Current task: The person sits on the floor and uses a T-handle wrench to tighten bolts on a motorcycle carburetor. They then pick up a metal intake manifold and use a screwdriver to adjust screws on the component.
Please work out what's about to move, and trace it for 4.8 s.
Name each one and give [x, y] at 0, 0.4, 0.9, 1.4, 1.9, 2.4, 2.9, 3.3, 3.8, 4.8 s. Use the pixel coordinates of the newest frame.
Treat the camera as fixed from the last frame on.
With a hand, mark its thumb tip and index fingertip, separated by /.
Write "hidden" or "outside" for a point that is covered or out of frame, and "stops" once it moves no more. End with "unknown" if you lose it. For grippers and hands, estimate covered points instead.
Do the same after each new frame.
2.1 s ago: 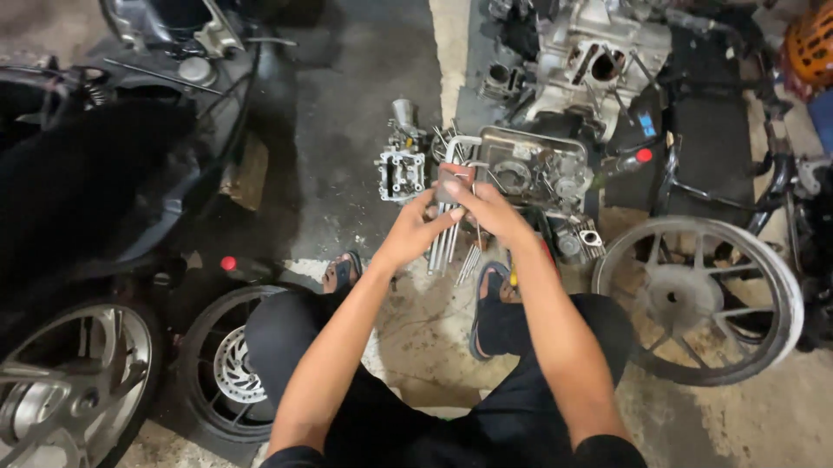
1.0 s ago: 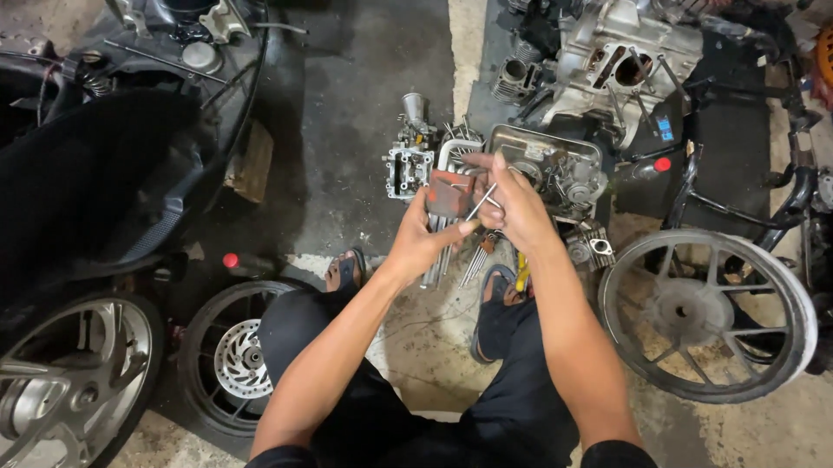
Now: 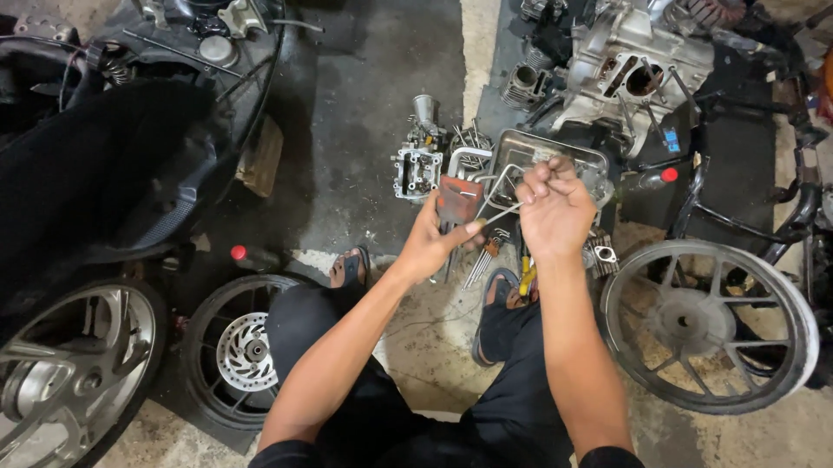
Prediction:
hex key set in orange holder: [458, 203] [439, 187] [435, 192] [443, 203] [449, 206] [451, 211] [452, 209] [456, 212] [460, 208] [447, 197]
long silver hex key: [513, 208] [499, 213] [519, 197] [493, 180] [500, 179] [497, 182] [510, 181] [499, 183] [473, 187] hidden
left hand: [478, 225]/[464, 204] [460, 209]/[446, 190] [455, 205]/[438, 186] [463, 218]/[447, 197] [462, 222]/[448, 209] [459, 231]/[446, 218] [466, 226]/[453, 214] [461, 229]/[454, 213] [473, 229]/[459, 213] [466, 212]/[445, 198]
right hand: [555, 184]/[554, 166] [509, 214]/[504, 189] [574, 184]/[557, 175] [538, 153]/[526, 157] [544, 149]/[533, 156] [534, 149]/[524, 163] [557, 150]/[544, 163] [537, 152]/[524, 164] [483, 169]/[477, 155] [476, 174]/[467, 165]

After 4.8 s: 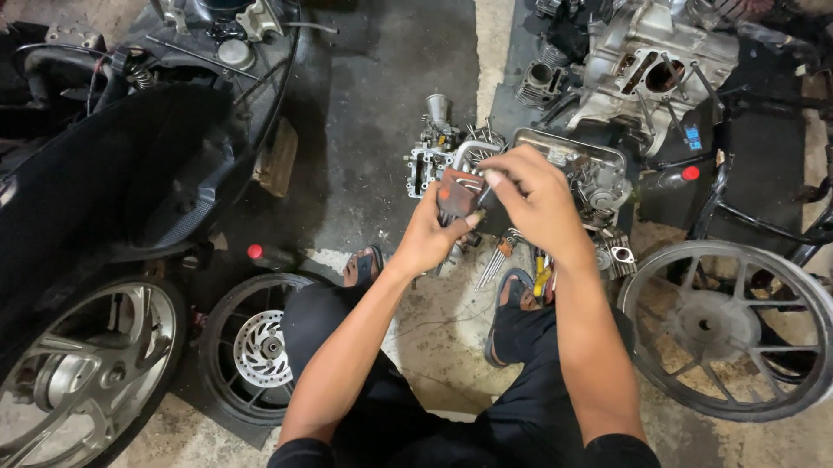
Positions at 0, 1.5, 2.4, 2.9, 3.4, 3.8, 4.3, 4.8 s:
left hand: [479, 211]/[458, 197] [475, 208]/[461, 186] [481, 210]/[464, 175] [470, 213]/[457, 195] [491, 219]/[471, 193] [489, 214]/[474, 197] [481, 213]/[463, 199] [477, 211]/[459, 208]
right hand: [489, 173]/[480, 163] [480, 188]/[467, 181] [496, 203]/[495, 178] [474, 211]/[471, 198] [483, 199]/[479, 197] [479, 202]/[479, 201] [490, 197]/[479, 196] [481, 210]/[471, 202]

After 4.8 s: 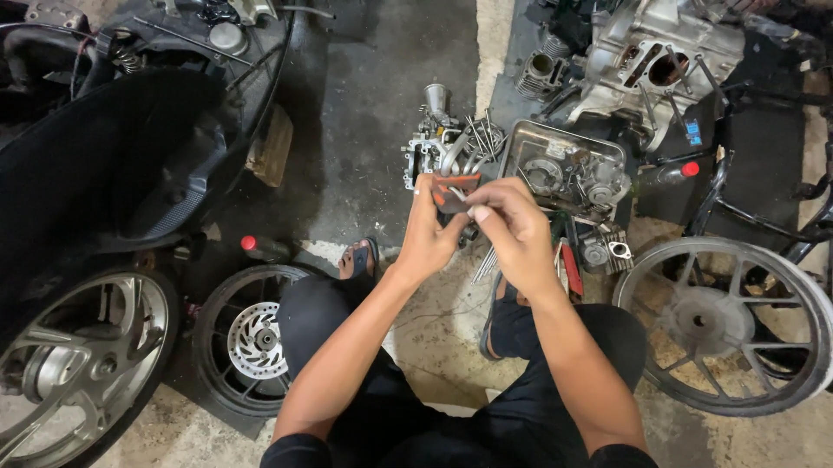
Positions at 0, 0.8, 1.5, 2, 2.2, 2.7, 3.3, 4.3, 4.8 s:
hex key set in orange holder: [454, 194] [472, 202] [469, 206] [470, 205] [470, 204] [483, 210] [486, 212] [487, 203] [483, 209]
long silver hex key: hidden hidden hidden hidden hidden [499, 178] [505, 185] [556, 170] [539, 181]
left hand: [476, 205]/[457, 201] [489, 233]/[476, 209] [465, 213]/[473, 199] [468, 194]/[479, 193] [466, 189]/[482, 199] [477, 207]/[481, 213] [487, 214]/[484, 218] [483, 204]/[494, 204] [479, 207]/[490, 206]
right hand: [480, 204]/[469, 196] [471, 192]/[480, 176] [474, 200]/[466, 181] [475, 199]/[477, 182] [469, 198]/[474, 187] [524, 163]/[518, 158] [513, 164]/[503, 172] [622, 149]/[600, 144] [595, 158]/[573, 156]

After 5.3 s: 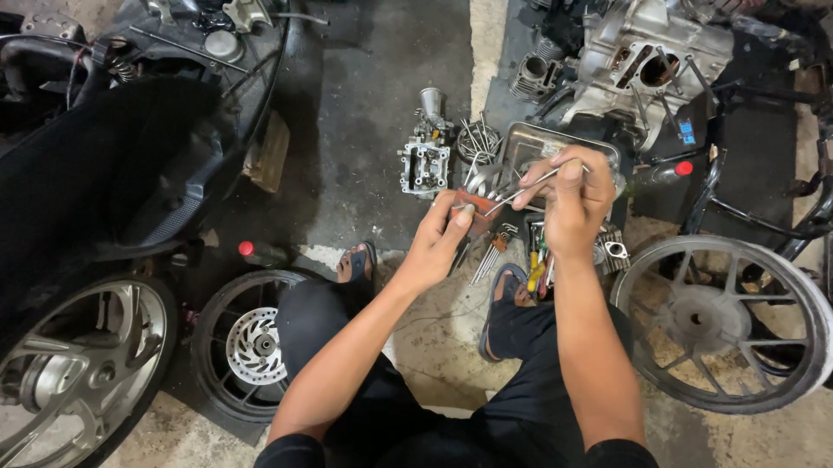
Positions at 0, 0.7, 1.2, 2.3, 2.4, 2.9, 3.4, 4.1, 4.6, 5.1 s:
hex key set in orange holder: [475, 212] [468, 211] [479, 217] [475, 225] [476, 223] [478, 225] [484, 223] [476, 224] [460, 218] [475, 229]
long silver hex key: [528, 186] [522, 188] [544, 193] [533, 218] [530, 213] [519, 198] [514, 181] [512, 181] [500, 186] [505, 191]
left hand: [470, 212]/[482, 213] [467, 206]/[476, 212] [478, 223]/[481, 210] [466, 236]/[471, 212] [467, 233]/[471, 214] [473, 220]/[482, 221] [470, 211]/[479, 222] [469, 213]/[477, 222] [467, 218]/[455, 225] [475, 209]/[481, 224]
right hand: [581, 165]/[562, 164] [558, 168]/[539, 166] [588, 170]/[570, 166] [572, 212]/[556, 205] [568, 200]/[551, 197] [540, 174]/[526, 181] [529, 156]/[513, 162] [549, 140]/[528, 154] [516, 152]/[513, 168] [536, 153]/[521, 175]

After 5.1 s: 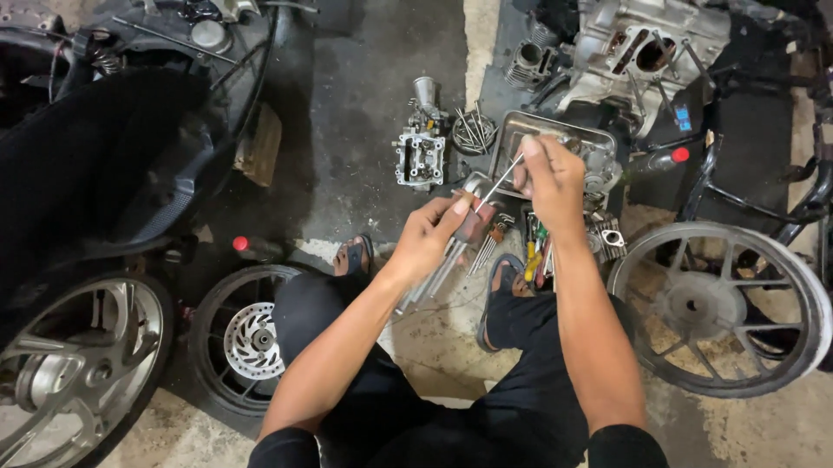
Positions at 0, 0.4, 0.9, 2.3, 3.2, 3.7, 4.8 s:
hex key set in orange holder: [471, 218] [456, 211] [462, 213] [475, 222] [454, 215] [468, 224] [455, 223]
long silver hex key: [501, 179] [492, 184] [495, 184] [521, 199] [491, 186] [494, 186] [472, 184]
left hand: [471, 198]/[477, 213] [461, 209]/[449, 220] [470, 207]/[465, 217] [470, 228]/[473, 220] [466, 217]/[450, 223] [469, 204]/[476, 216] [453, 202]/[466, 229]
right hand: [532, 139]/[517, 162] [508, 153]/[502, 175] [519, 149]/[507, 174] [547, 175]/[525, 187] [505, 152]/[513, 178] [516, 144]/[507, 172] [479, 157]/[485, 181]

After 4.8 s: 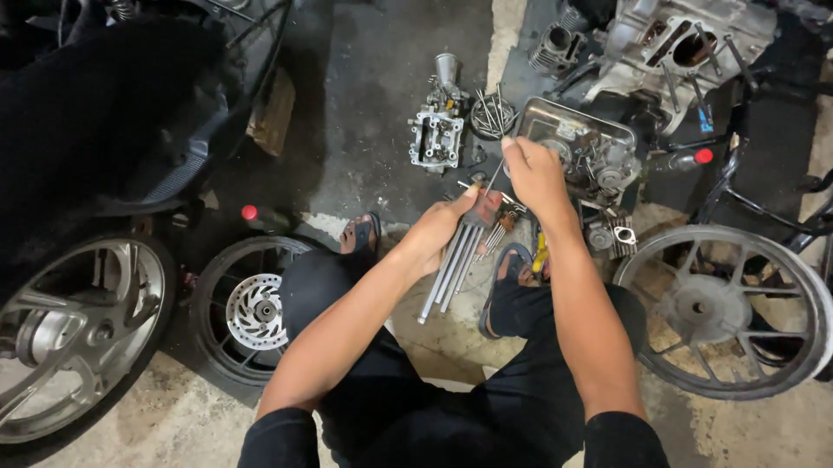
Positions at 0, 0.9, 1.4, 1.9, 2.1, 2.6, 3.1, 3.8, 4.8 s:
hex key set in orange holder: [480, 209] [487, 201] [494, 204] [483, 197] [487, 199] [495, 197] [499, 197] [492, 202] [508, 196]
long silver hex key: [497, 170] [517, 173] [527, 169] [517, 179] [526, 176] [529, 177] [538, 177] [620, 157] [533, 167]
left hand: [481, 188]/[490, 216] [493, 188]/[491, 201] [496, 190]/[501, 202] [494, 207]/[478, 193] [491, 203]/[482, 203] [509, 211]/[493, 187] [509, 209]/[497, 196] [501, 200]/[495, 199] [504, 189]/[508, 205]
right hand: [508, 143]/[510, 169] [541, 144]/[533, 157] [564, 139]/[528, 150] [539, 146]/[519, 167] [557, 140]/[526, 163] [564, 136]/[534, 157] [576, 130]/[548, 154] [708, 122]/[652, 134] [560, 128]/[528, 152]

